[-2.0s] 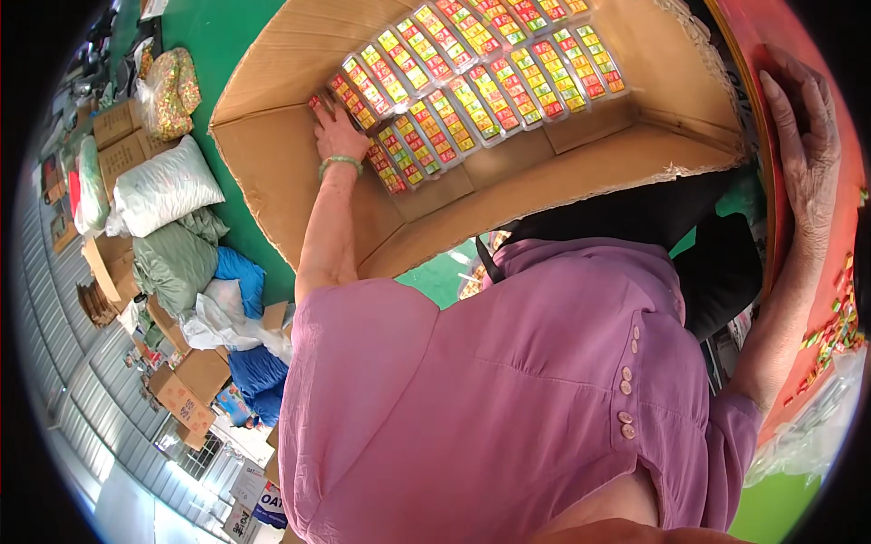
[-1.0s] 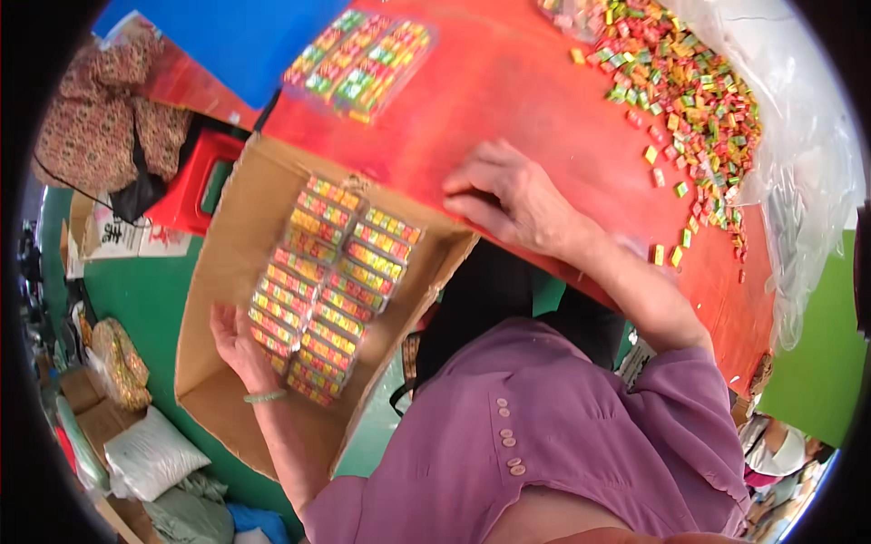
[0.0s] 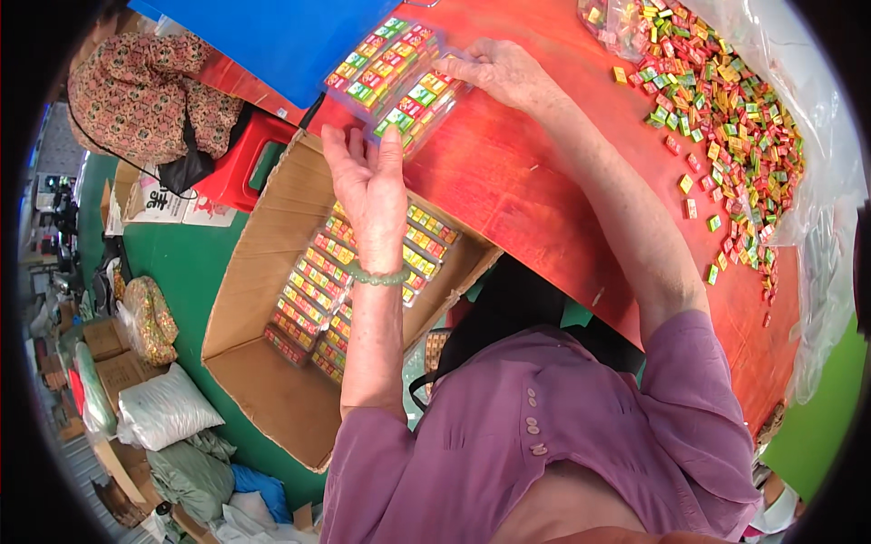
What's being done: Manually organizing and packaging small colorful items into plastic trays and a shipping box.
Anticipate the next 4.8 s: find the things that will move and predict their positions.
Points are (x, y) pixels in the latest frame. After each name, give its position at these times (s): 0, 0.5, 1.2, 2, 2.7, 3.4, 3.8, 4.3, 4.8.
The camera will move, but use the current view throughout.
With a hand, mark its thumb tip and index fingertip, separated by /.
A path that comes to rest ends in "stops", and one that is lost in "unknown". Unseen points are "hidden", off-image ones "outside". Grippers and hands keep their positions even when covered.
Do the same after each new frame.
stack of candy-filled trays: (416, 109) (451, 172) (403, 264) (420, 243) (430, 224) stops
stack of candy-filled trays: (391, 68) (391, 68) (391, 68) (391, 68) (391, 68) (391, 68) (391, 68) (391, 68) (387, 87)
left hand: (393, 129)/(327, 124) (427, 200)/(403, 179) (379, 242)/(403, 230) (413, 228)/(417, 221) (423, 215)/(426, 213) (432, 218)/(426, 218) (444, 218)/(431, 214) (373, 216)/(375, 213) (342, 155)/(359, 147)
right hand: (436, 69)/(467, 65) (466, 136)/(484, 132) (367, 210)/(381, 182) (399, 155)/(411, 149) (394, 153)/(407, 147) (394, 152)/(408, 149) (392, 154)/(406, 147) (432, 90)/(442, 109) (394, 47)/(417, 39)

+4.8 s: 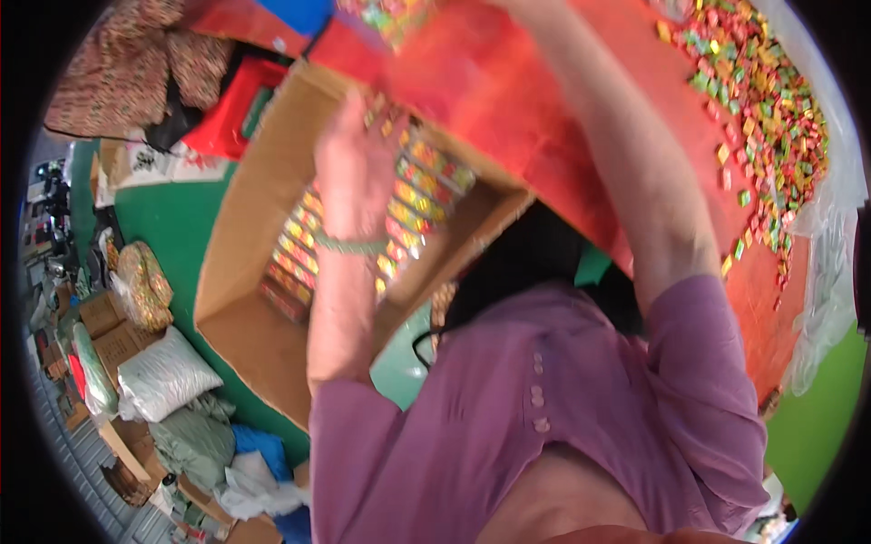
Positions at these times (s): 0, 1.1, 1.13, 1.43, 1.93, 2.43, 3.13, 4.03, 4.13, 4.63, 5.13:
stack of candy-filled trays: (404, 16) (394, 198) (393, 197) (406, 207) (424, 194) (424, 183) stops
stack of candy-filled trays: (362, 8) (362, 8) (362, 8) (362, 8) (362, 8) (362, 8) (362, 8) (362, 8) (362, 8) outside (375, 72)
left hand: (351, 88)/(370, 80) (374, 176)/(404, 164) (377, 183)/(403, 171) (401, 198)/(408, 182) (416, 187)/(422, 180) (422, 176)/(422, 171) (433, 176)/(429, 173) (451, 208)/(410, 180) (439, 206)/(402, 179) (335, 108)/(338, 101) (336, 90)/(380, 89)
right hand: outside (371, 140)/(400, 104) (371, 135)/(400, 103) (382, 107)/(393, 94) (384, 101)/(393, 94) (387, 100)/(397, 93) (384, 101)/(395, 97) (391, 93)/(402, 93) (412, 58)/(425, 74) outside (387, 11)/outside

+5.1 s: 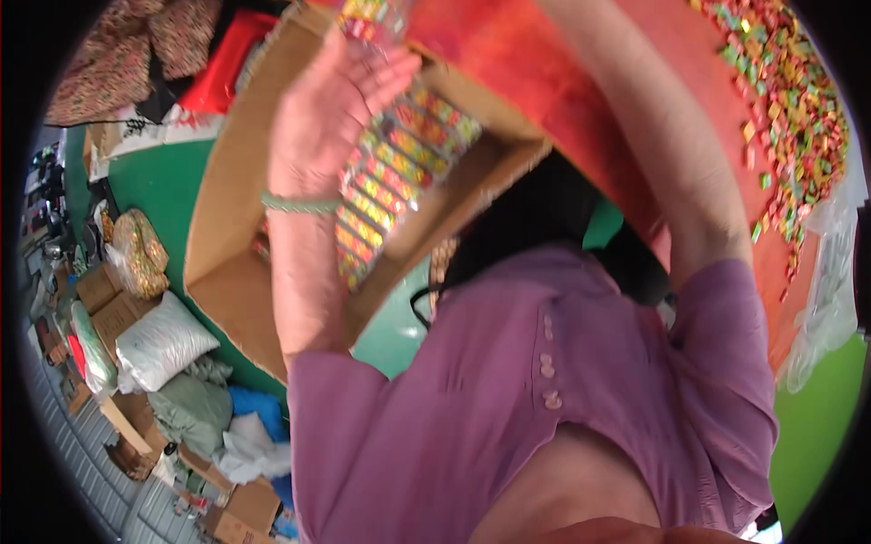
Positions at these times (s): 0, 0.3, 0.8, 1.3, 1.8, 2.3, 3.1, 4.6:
stack of candy-filled trays: (372, 16) (371, 89) (377, 161) (417, 176) (418, 163) (416, 158) (422, 149) (433, 141)
left hand: (328, 37)/(377, 35) (328, 39)/(384, 24) (360, 147)/(380, 133) (410, 162)/(414, 151) (410, 150)/(411, 140) (405, 145)/(407, 140) (461, 177)/(431, 131) (464, 169)/(470, 137)
right hand: outside (373, 2)/outside (350, 80)/(353, 37) (357, 73)/(368, 60) (357, 75)/(373, 67) (361, 76)/(373, 68) (364, 73)/(374, 71) (351, 109)/(346, 88)

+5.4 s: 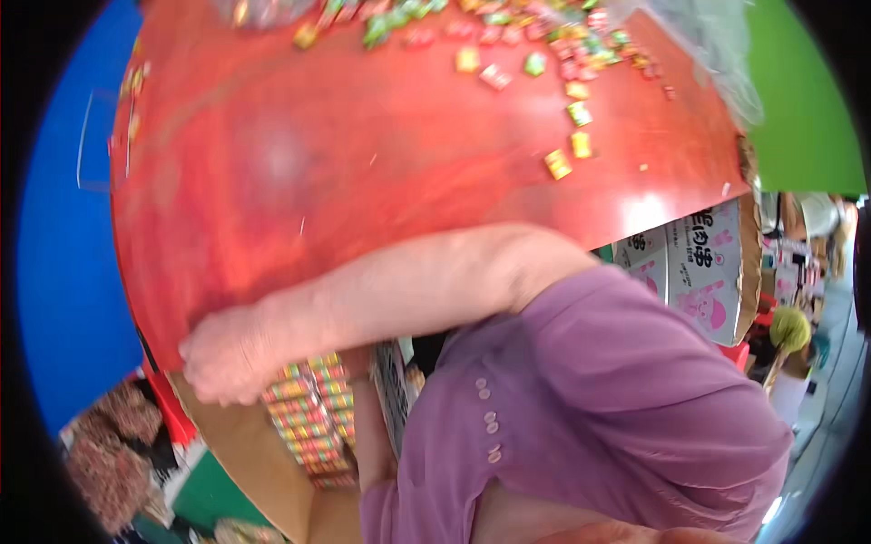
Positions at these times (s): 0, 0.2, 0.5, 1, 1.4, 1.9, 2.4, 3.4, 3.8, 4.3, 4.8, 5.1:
clear empty plastic tray: hidden hidden (701, 67) (701, 67) (689, 55) (636, 36) (599, 63) (652, 102) (632, 94) (647, 121) (639, 80) (643, 51)
left hand: (357, 317)/(350, 298) (346, 324)/(331, 315) (261, 364)/(240, 359) unknown
right hand: (240, 400)/(234, 385) (257, 407)/(250, 390) (415, 256)/(410, 225) (682, 84)/(687, 83) (680, 68)/(687, 70) (637, 68)/(637, 57) (594, 116)/(597, 91) (658, 152)/(656, 135) (648, 152)/(643, 141) (652, 144)/(645, 142) (657, 106)/(658, 111) (661, 69)/(662, 64)

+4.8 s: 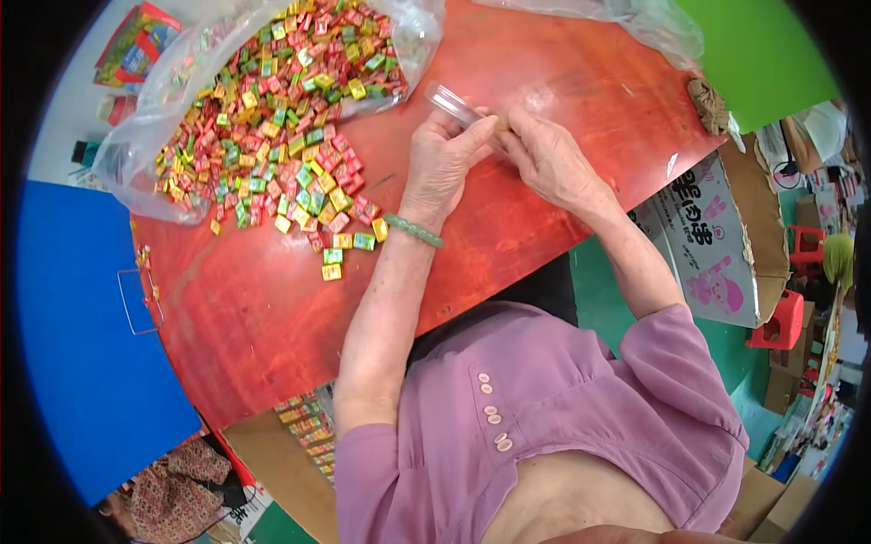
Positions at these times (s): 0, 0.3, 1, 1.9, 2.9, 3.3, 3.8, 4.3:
clear empty plastic tray: (471, 118) (504, 61) (493, 34) stops
clear empty plastic tray: hidden (471, 136) (474, 130) (492, 56) stops
clear empty plastic tray: hidden hidden hidden (446, 167) (495, 75) stops
stack of nested clear trays: hidden hidden hidden hidden outside outside outside (472, 117)
left hand: (488, 124)/(482, 110) (475, 125)/(472, 110) (477, 124)/(472, 106) (429, 116)/(443, 118) (465, 139)/(431, 113) (468, 148)/(433, 120) (466, 148)/(431, 120) (480, 140)/(454, 100)
right hand: (504, 134)/(513, 137) (533, 68)/(530, 62) (488, 151)/(483, 147) (505, 80)/(509, 67) (519, 21)/(514, 3) outside outside (465, 140)/(449, 104)

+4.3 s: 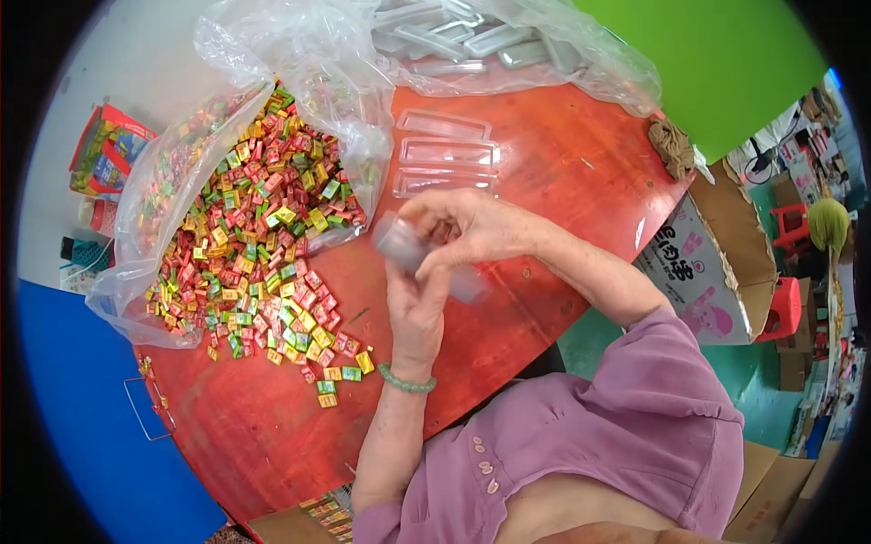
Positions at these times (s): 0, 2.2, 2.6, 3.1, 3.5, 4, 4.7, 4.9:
stack of nested clear trays: (427, 258) (408, 295) (420, 298) (425, 292) (404, 295) (415, 296) (415, 325) (423, 337)
left hand: (440, 270)/(411, 224) (420, 275)/(412, 253) (435, 281)/(429, 258) (445, 280)/(437, 256) (419, 270)/(409, 256) (426, 272)/(418, 253) (422, 296)/(413, 277) (428, 309)/(417, 289)
right hand: (425, 274)/(406, 231) (463, 236)/(462, 220) (454, 295)/(452, 295) (459, 288)/(452, 287) (476, 231)/(473, 226) (459, 273)/(459, 262) (484, 257)/(486, 252) (489, 243)/(492, 237)

